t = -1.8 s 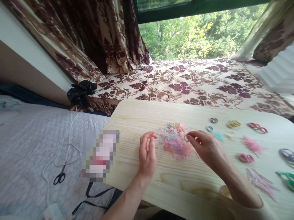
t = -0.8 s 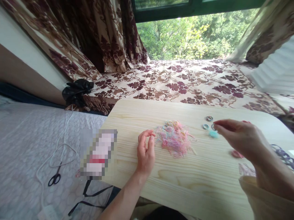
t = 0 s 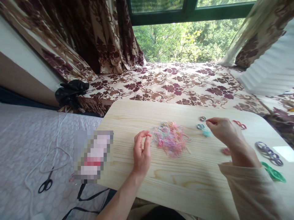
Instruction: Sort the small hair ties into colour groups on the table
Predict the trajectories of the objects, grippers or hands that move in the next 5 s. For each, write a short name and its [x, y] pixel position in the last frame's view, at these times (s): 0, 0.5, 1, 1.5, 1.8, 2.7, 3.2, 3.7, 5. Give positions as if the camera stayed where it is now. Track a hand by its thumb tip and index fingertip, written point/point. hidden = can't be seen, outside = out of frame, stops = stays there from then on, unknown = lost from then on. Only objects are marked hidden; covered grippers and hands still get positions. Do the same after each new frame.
pale yellow thin elastic: [189, 150] [189, 150] [189, 150] [189, 150] [189, 150] [189, 150] [188, 151] [188, 149] [219, 131]
right hand: [206, 122]/[204, 125] [192, 134]/[190, 136] [169, 125]/[166, 128] [173, 129]/[171, 131] [190, 147]/[189, 148] [194, 150]/[189, 151] [193, 151]/[189, 153] [192, 149]/[189, 153] [221, 130]/[222, 136]

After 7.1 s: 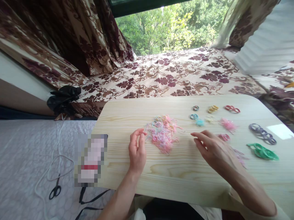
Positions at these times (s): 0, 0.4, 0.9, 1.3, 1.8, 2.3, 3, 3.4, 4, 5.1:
light pink thin elastic: hidden [184, 130] [192, 140] [243, 158] [240, 154] [230, 155] hidden hidden hidden hidden
right hand: [195, 138]/[190, 135] [186, 131]/[185, 133] [193, 139]/[193, 144] [242, 158]/[242, 162] [242, 155]/[241, 158] [232, 158]/[229, 155] [179, 148]/[174, 146] [174, 144]/[173, 146] [175, 142]/[173, 146] [180, 143]/[180, 148]

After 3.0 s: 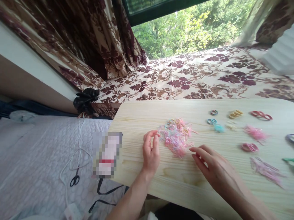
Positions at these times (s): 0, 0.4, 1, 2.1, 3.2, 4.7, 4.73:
bright pink thin elastic: hidden [186, 150] [187, 147] [193, 150] [202, 145] [260, 142] [262, 139]
right hand: [194, 154]/[189, 152] [189, 150]/[187, 151] [190, 147]/[188, 151] [195, 149]/[195, 154] [203, 146]/[200, 148] [256, 142]/[257, 147] [259, 139]/[260, 144]

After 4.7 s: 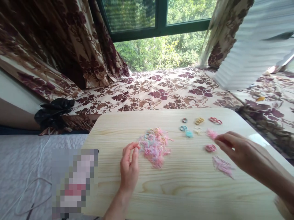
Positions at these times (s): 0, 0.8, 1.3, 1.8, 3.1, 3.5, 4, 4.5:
bright pink thin elastic: [215, 140] [211, 137] [209, 136] [209, 136] hidden hidden hidden hidden
light pink thin elastic: hidden hidden hidden [161, 169] [168, 167] [172, 169] [171, 169] [164, 175]

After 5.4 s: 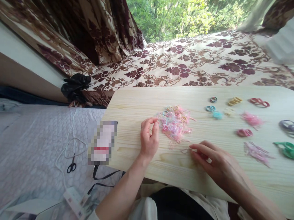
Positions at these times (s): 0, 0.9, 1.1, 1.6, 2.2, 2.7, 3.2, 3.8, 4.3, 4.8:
light pink thin elastic: [185, 151] [194, 149] [206, 145] [221, 143] [241, 156] [277, 158] [274, 162] [264, 158] hidden hidden
right hand: [195, 150]/[191, 150] [196, 148]/[193, 154] [207, 147]/[205, 151] [222, 141]/[220, 153] [243, 158]/[237, 159] [282, 159]/[273, 161] [283, 168]/[273, 164] [274, 160]/[265, 165] outside/[282, 160] outside/[277, 170]

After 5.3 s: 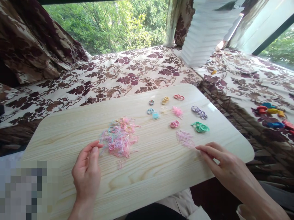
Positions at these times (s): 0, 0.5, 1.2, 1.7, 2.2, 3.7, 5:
pink thin elastic: [193, 148] [197, 147] [198, 148] [182, 110] [178, 112] stops
light pink thin elastic: hidden hidden hidden hidden hidden [191, 144] [182, 150]
right hand: [202, 149]/[194, 149] [199, 147]/[194, 147] [200, 146]/[200, 154] [184, 109]/[183, 114] [196, 134]/[192, 137] [195, 143]/[192, 145] [186, 147]/[184, 151]

